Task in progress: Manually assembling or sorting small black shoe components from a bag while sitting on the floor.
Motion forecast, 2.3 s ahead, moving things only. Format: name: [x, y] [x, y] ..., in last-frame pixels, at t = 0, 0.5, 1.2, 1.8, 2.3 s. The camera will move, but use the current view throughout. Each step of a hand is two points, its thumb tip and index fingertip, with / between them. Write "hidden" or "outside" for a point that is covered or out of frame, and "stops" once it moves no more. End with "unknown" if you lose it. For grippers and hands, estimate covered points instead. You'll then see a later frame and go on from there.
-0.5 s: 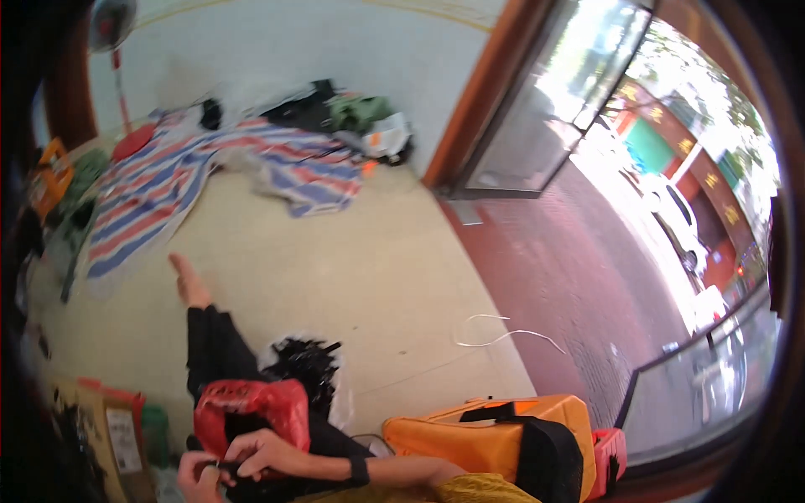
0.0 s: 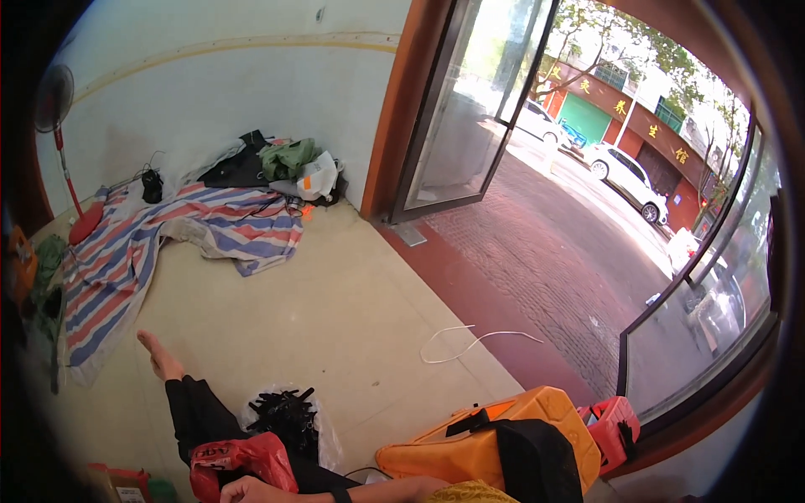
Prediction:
small black shoe strap piece: hidden hidden [241, 500] outside outside
left hand: [145, 342]/[137, 336] [137, 347]/[129, 341] outside/[236, 502] outside outside
right hand: outside outside outside/[237, 499] outside outside

